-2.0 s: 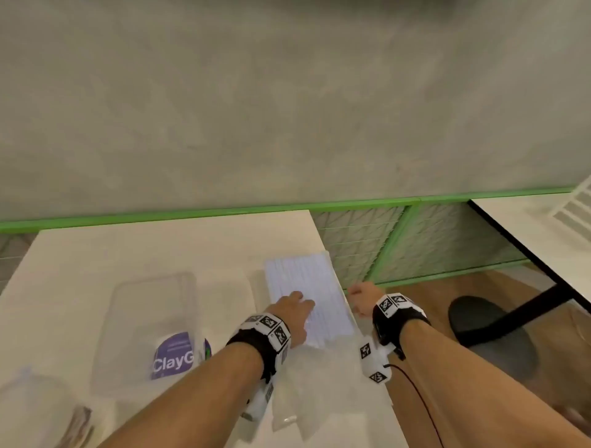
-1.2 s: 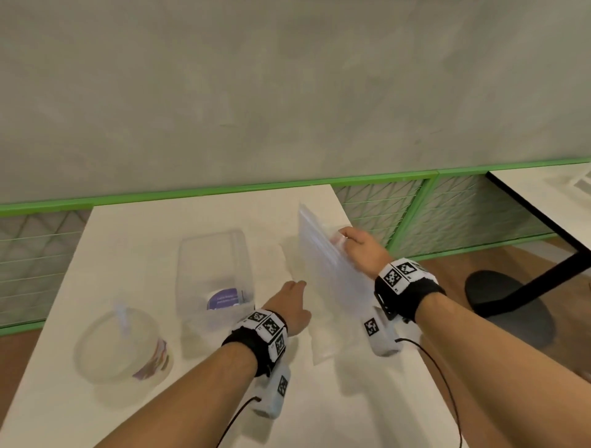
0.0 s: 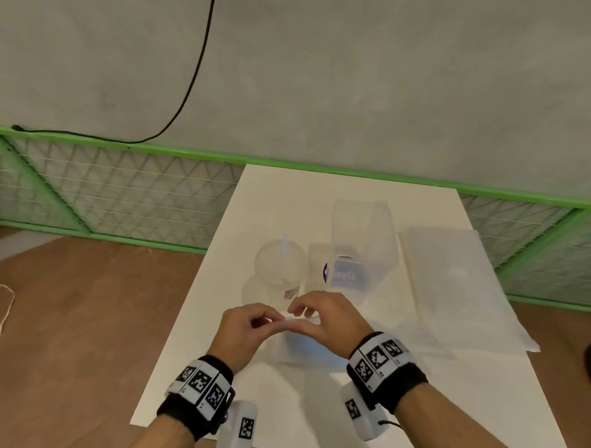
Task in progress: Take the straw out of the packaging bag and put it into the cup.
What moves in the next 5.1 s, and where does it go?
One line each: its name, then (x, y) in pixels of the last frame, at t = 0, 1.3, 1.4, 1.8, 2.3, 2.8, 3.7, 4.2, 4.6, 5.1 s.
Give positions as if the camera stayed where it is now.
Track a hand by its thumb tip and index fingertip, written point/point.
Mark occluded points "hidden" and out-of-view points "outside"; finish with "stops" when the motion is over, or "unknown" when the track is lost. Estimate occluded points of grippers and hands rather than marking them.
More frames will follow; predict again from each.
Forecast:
clear plastic bag of straws: (303, 344) (330, 344) (333, 344) (336, 344) (342, 333) (340, 357) (353, 345) (346, 345) (354, 344) (358, 348)
left hand: (287, 325)/(285, 325) (293, 326)/(275, 329) (291, 339)/(283, 330) (261, 346)/(288, 342) (278, 357)/(312, 302) (277, 361)/(303, 311) (286, 360)/(318, 304) (301, 355)/(315, 305) (297, 356)/(319, 300) (298, 361)/(327, 306)
right hand: (285, 326)/(289, 315) (390, 379)/(384, 303) (383, 389)/(384, 302) (418, 365)/(394, 301) (415, 362)/(395, 300) (411, 370)/(382, 315) (428, 372)/(399, 323) (392, 357)/(380, 309) (408, 356)/(400, 309) (417, 367)/(406, 319)

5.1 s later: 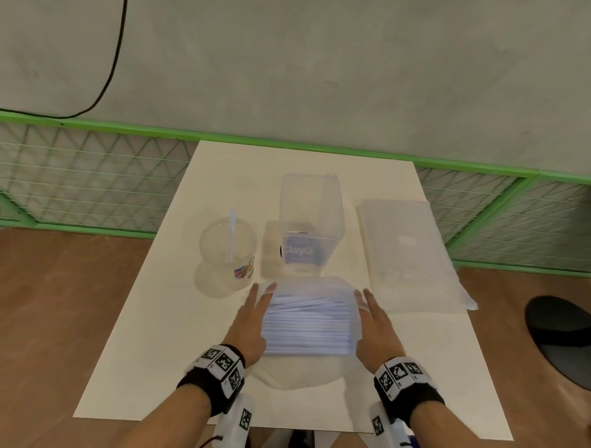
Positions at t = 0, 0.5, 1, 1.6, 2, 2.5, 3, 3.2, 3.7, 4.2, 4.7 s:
clear plastic bag of straws: (308, 321) (306, 324) (309, 319) (303, 316) (305, 320) (304, 321) (304, 323) (304, 324) (303, 323) (290, 320) (289, 319)
bunch of wrapped straws: hidden hidden hidden hidden hidden hidden hidden hidden hidden (311, 319) (307, 306)
left hand: (249, 338)/(277, 282) (241, 337)/(264, 280) (242, 339)/(271, 290) (240, 341)/(262, 298) (232, 357)/(259, 305) (236, 355)/(255, 303) (236, 356)/(254, 302) (236, 356)/(254, 302) (238, 353)/(254, 299) (240, 349)/(252, 295) (239, 348)/(254, 294)
right hand: (365, 333)/(356, 289) (370, 341)/(354, 296) (373, 341)/(359, 296) (358, 359)/(343, 318) (291, 395)/(275, 363) (293, 398)/(281, 372) (285, 366)/(283, 359) (289, 384)/(286, 374) (290, 385)/(285, 373) (289, 310)/(281, 315) (293, 300)/(303, 313)

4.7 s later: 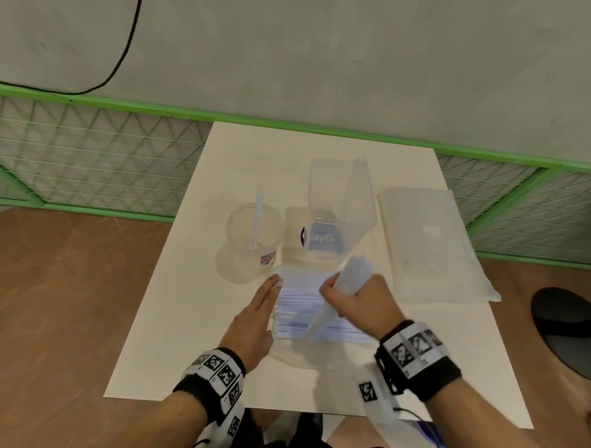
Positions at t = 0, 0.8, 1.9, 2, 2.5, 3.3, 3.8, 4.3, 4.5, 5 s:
bunch of wrapped straws: (340, 296) (257, 221) stops
bunch of wrapped straws: hidden hidden hidden hidden hidden hidden (308, 334) (329, 318) (333, 323) (313, 180)
right hand: (326, 289)/(337, 302) (298, 175)/(289, 158) (316, 339)/(311, 330) (315, 339)/(307, 328) (318, 371)/(307, 348) (314, 332)/(305, 321) (301, 338)/(305, 323) (312, 322)/(328, 332) (317, 328)/(335, 344) (288, 182)/(294, 189)

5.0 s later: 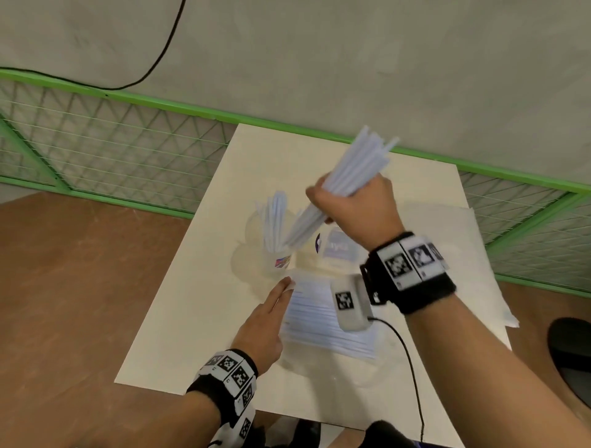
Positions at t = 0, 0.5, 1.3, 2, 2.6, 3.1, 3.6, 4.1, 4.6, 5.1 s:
clear plastic bag of straws: (331, 321) (330, 320) (335, 317) (336, 316) (335, 314) (334, 311) (323, 308) (328, 314) (325, 318) (334, 294)
bunch of wrapped straws: (338, 188) (281, 223) hidden hidden hidden hidden hidden hidden hidden hidden
bunch of wrapped straws: hidden hidden hidden (308, 340) (306, 341) (315, 328) (339, 322) (351, 203) (271, 225) hidden
right hand: (313, 189)/(318, 196) (311, 176)/(315, 163) (326, 376)/(318, 350) (322, 363)/(315, 349) (316, 339)/(311, 324) (301, 329)/(312, 338) (321, 325)/(337, 341) (324, 206)/(326, 211) (273, 197)/(278, 189) (309, 315)/(297, 308)

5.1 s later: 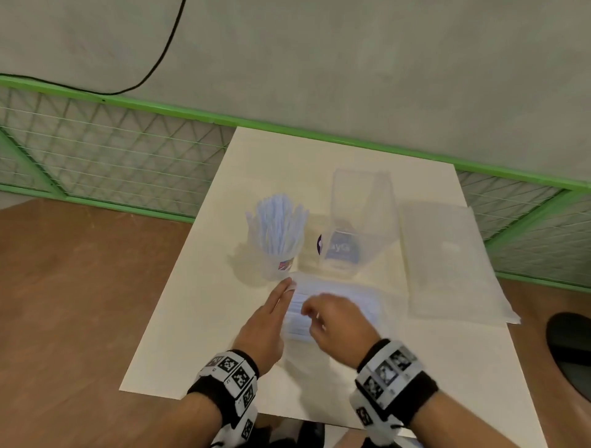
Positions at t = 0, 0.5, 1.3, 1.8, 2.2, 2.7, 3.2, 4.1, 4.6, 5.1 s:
clear plastic bag of straws: (338, 296) (335, 314) (338, 312) (338, 312) (339, 310) (330, 310) (333, 320) (319, 321) (310, 320) (319, 321)
bunch of wrapped straws: hidden hidden (307, 335) (306, 334) (316, 331) (341, 327) (347, 270) (270, 225) (266, 222) (259, 220)
left hand: (267, 334)/(293, 282) (268, 338)/(290, 283) (268, 336)/(291, 282) (266, 337)/(291, 282) (265, 337)/(288, 284) (270, 338)/(291, 284) (266, 337)/(289, 283) (265, 330)/(285, 277) (262, 332)/(283, 279) (260, 332)/(280, 279)
right hand: (315, 317)/(302, 311) (331, 380)/(319, 351) (325, 333)/(314, 317) (322, 333)/(312, 319) (307, 332)/(312, 325) (322, 328)/(339, 343) (324, 272)/(330, 280) (277, 215)/(285, 190) (263, 232)/(279, 197) (244, 228)/(260, 193)

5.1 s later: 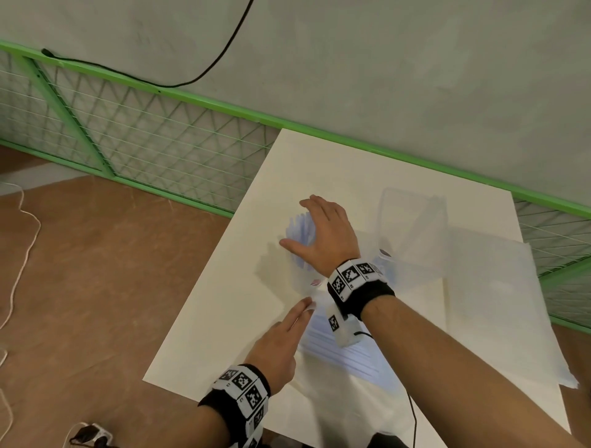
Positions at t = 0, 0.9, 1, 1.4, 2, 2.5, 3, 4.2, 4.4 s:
clear plastic bag of straws: (349, 349) (348, 345) (347, 345) (348, 345) (351, 344) (359, 341) (366, 335) stops
bunch of wrapped straws: (301, 236) (309, 247) (307, 250) (309, 251) (322, 246) stops
left hand: (285, 349)/(313, 298) (283, 347)/(311, 297) (283, 347)/(312, 297) (283, 347)/(311, 297) (281, 350)/(309, 300) (291, 355)/(317, 304) (301, 365)/(323, 308) (297, 363)/(321, 307) (296, 363)/(319, 306)
right hand: (283, 240)/(303, 204) (298, 221)/(300, 213) (296, 223)/(301, 220) (299, 214)/(311, 218) (306, 205)/(308, 194) (336, 386)/(328, 361) (347, 386)/(343, 359) (341, 362)/(339, 344) (347, 357)/(338, 337)

